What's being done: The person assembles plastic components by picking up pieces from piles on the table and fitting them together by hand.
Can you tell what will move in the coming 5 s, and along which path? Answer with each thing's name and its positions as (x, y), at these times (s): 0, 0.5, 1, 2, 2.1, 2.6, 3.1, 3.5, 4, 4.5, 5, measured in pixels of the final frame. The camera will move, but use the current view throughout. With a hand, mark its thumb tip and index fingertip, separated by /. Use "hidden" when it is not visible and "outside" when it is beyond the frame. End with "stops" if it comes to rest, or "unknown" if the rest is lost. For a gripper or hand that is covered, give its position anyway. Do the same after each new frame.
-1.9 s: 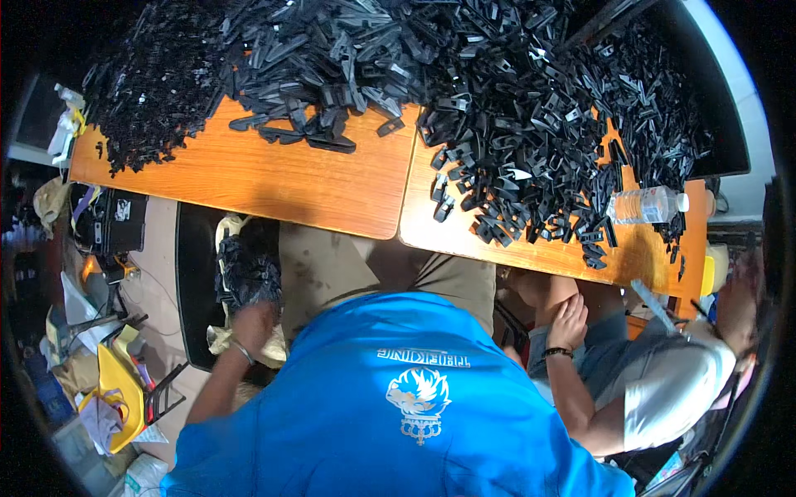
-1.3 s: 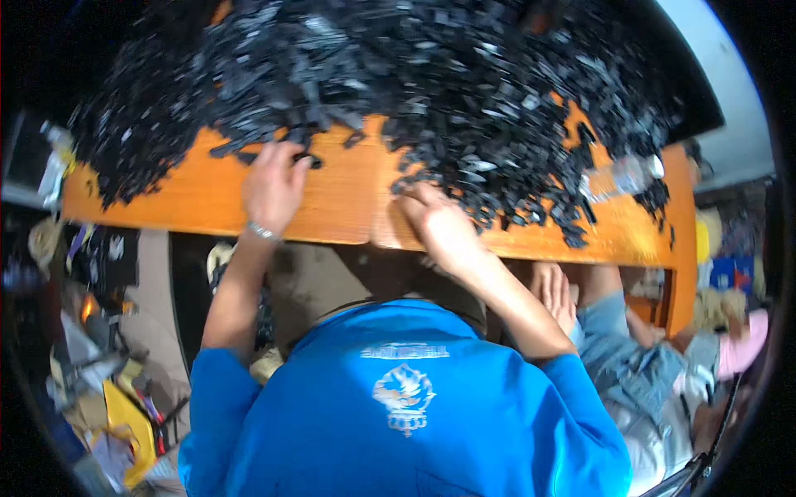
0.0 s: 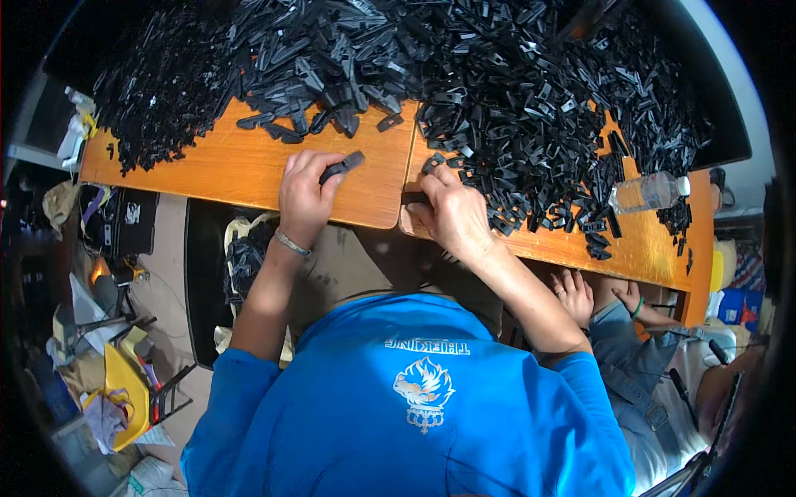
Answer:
long black plastic clip body: (342, 165) (352, 179) (330, 184) hidden hidden hidden hidden hidden hidden hidden hidden
small black plastic clip piece: (415, 198) (377, 170) hidden hidden hidden hidden hidden hidden hidden hidden hidden
long black plastic clip body: hidden hidden hidden (339, 141) (346, 145) (348, 162) (349, 187) (359, 192) hidden hidden hidden
small black plastic clip piece: hidden hidden (430, 163) (392, 181) (397, 183) (398, 181) (379, 185) hidden hidden hidden hidden
long black plastic clip body: hidden hidden hidden (359, 145) (359, 145) (359, 145) (359, 145) (359, 145) (359, 145) (361, 152) (372, 166)
left hand: (338, 179)/(339, 158) (342, 185)/(337, 171) (323, 191)/(319, 180) (329, 153)/(323, 145) (334, 163)/(331, 152) (342, 179)/(350, 153) (348, 198)/(341, 178) (352, 199)/(342, 186) (254, 210)/(262, 188) (357, 162)/(363, 143) (361, 161)/(366, 153)
right hand: (415, 210)/(421, 191) (380, 182)/(381, 162) (350, 189)/(349, 174) (395, 192)/(394, 177) (402, 193)/(398, 178) (405, 193)/(401, 178) (382, 197)/(379, 176) (384, 198)/(377, 183) (452, 183)/(449, 173) (457, 167)/(454, 159) (459, 170)/(455, 163)

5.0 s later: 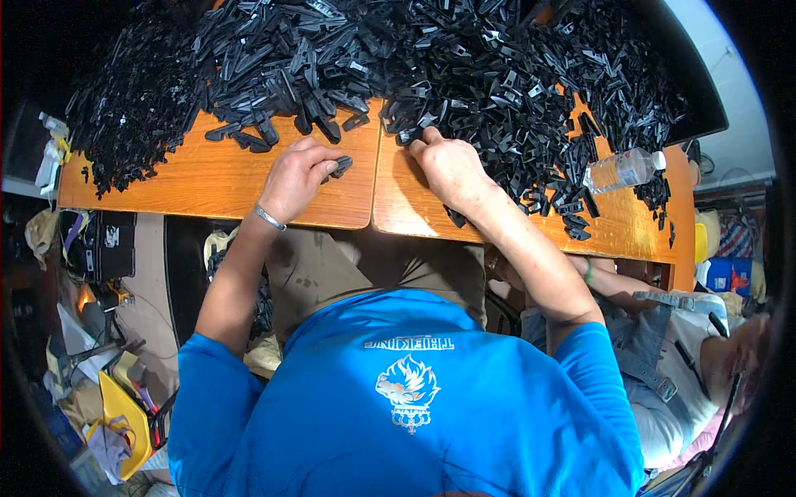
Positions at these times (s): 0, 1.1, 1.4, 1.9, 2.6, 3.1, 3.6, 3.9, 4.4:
long black plastic clip body: (338, 166) (308, 175) (310, 177) hidden hidden hidden hidden hidden hidden
small black plastic clip piece: (409, 138) (348, 169) hidden hidden hidden hidden hidden hidden hidden
long black plastic clip body: hidden hidden hidden hidden (308, 138) (300, 148) (304, 184) (310, 194) (301, 193)
small black plastic clip piece: hidden (433, 177) (433, 177) (433, 174) (375, 171) (387, 180) (387, 188) (339, 191) hidden
left hand: (330, 163)/(334, 155) (318, 188)/(313, 174) (319, 190)/(313, 179) (227, 199)/(223, 177) (295, 163)/(300, 141) (291, 162)/(288, 148) (317, 190)/(307, 173) (301, 204)/(292, 188) (303, 201)/(294, 191)
right hand: (428, 163)/(424, 157) (355, 180)/(346, 165) (345, 184)/(336, 172) (435, 189)/(433, 172) (398, 183)/(386, 171) (403, 183)/(397, 174) (389, 199)/(382, 179) (352, 205)/(347, 185) (323, 195)/(317, 190)

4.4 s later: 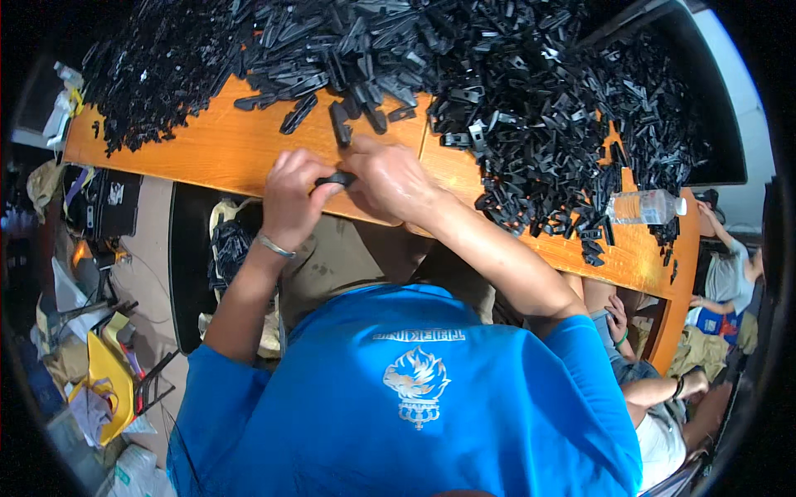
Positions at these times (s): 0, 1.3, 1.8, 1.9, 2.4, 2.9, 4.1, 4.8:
long black plastic clip body: (340, 124) (356, 162) (361, 171) (362, 171) (359, 171) (360, 170) hidden hidden
small black plastic clip piece: hidden hidden (452, 143) (454, 143) (388, 204) (400, 181) hidden hidden
long black plastic clip body: (298, 113) (298, 113) (298, 113) (298, 113) (298, 113) (298, 113) (304, 108) (335, 152)
small black plastic clip piece: hidden hidden (415, 145) (415, 145) (415, 145) (415, 145) (397, 146) (401, 182)
left hand: (335, 189)/(327, 177) (353, 173)/(347, 150) (361, 170)/(357, 148) (380, 171)/(379, 151) (381, 203)/(381, 194) (337, 187)/(331, 160) (297, 116)/(288, 106) (323, 151)/(337, 132)
right hand: (358, 186)/(353, 180) (445, 157)/(444, 147) (447, 155)/(453, 134) (445, 155)/(450, 134) (394, 216)/(398, 197) (402, 195)/(405, 177) (402, 153)/(400, 134) (404, 190)/(408, 173)

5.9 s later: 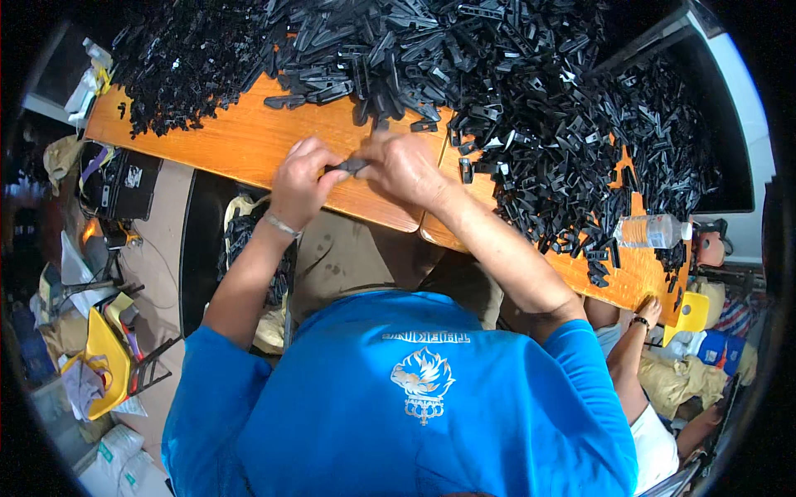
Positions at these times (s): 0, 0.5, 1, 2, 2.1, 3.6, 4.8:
long black plastic clip body: hidden (379, 124) (366, 143) (376, 167) (376, 166) hidden hidden
small black plastic clip piece: (466, 170) (447, 173) (428, 176) (409, 165) (411, 163) hidden hidden
long black plastic clip body: hidden hidden hidden hidden hidden (366, 122) (371, 167)
small black plastic clip piece: (424, 125) (424, 125) (424, 125) (424, 125) (424, 125) (407, 166) (400, 162)
left hand: (338, 177)/(332, 168) (372, 138)/(366, 111) (356, 159)/(354, 145) (366, 175)/(361, 162) (367, 175)/(362, 162) (354, 133)/(349, 126) (362, 177)/(360, 166)
right hand: (362, 177)/(359, 162) (454, 180)/(464, 167) (431, 184)/(439, 176) (410, 177)/(407, 155) (411, 177)/(407, 154) (397, 171)/(405, 159) (404, 174)/(399, 156)

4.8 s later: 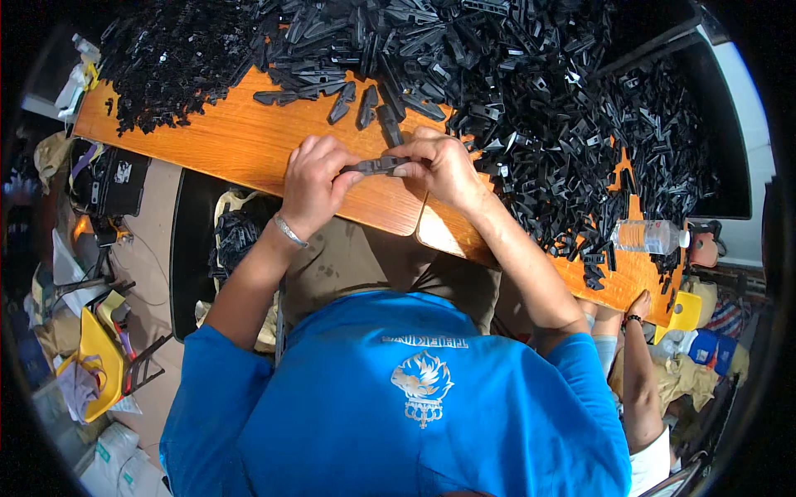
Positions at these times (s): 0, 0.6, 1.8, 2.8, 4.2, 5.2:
long black plastic clip body: (389, 125) (389, 125) (350, 169) (346, 169) hidden hidden
small black plastic clip piece: hidden (451, 135) (381, 167) hidden hidden hidden
long black plastic clip body: (341, 103) (341, 103) (341, 103) (341, 103) (363, 162) (350, 166)
left hand: (355, 176)/(353, 165) (283, 174)/(295, 148) (348, 176)/(345, 162) (341, 178)/(333, 165) (355, 167)/(357, 149) (347, 173)/(344, 161)
right hand: (399, 173)/(394, 155) (445, 146)/(456, 135) (385, 174)/(382, 153) (363, 176)/(362, 162) (426, 174)/(417, 161) (367, 171)/(366, 158)

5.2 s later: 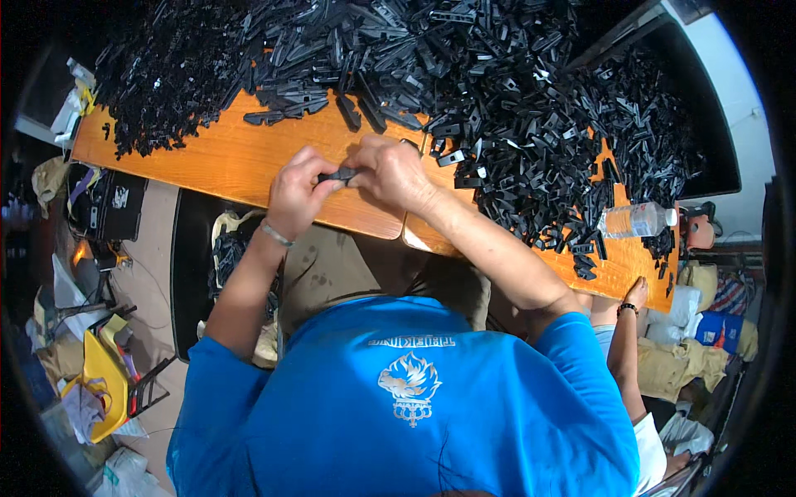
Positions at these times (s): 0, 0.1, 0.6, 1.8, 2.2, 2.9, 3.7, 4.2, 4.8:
long black plastic clip body: (348, 112) (348, 112) (350, 111) (340, 165) (334, 163) hidden hidden hidden hidden
small black plastic clip piece: (409, 145) (409, 145) (398, 147) (369, 160) hidden hidden hidden hidden hidden
long black plastic clip body: (372, 114) (372, 114) (372, 114) (372, 114) (372, 114) (375, 118) (350, 162) (351, 163) (335, 168)
small black plastic clip piece: hidden hidden hidden hidden hidden (439, 125) (403, 162) (384, 157) hidden
left hand: (335, 185)/(332, 173) (316, 200)/(316, 187) (356, 120)/(350, 108) (335, 173)/(334, 160) (337, 171)/(329, 161) (365, 126)/(372, 114) (341, 171)/(339, 154) (342, 171)/(336, 159) (334, 176)/(329, 168)
right hand: (355, 181)/(352, 169) (347, 199)/(344, 186) (407, 157)/(403, 145) (373, 169)/(370, 155) (355, 168)/(353, 159) (448, 159)/(444, 148) (415, 165)/(402, 152) (387, 170)/(386, 152) (353, 170)/(350, 157)

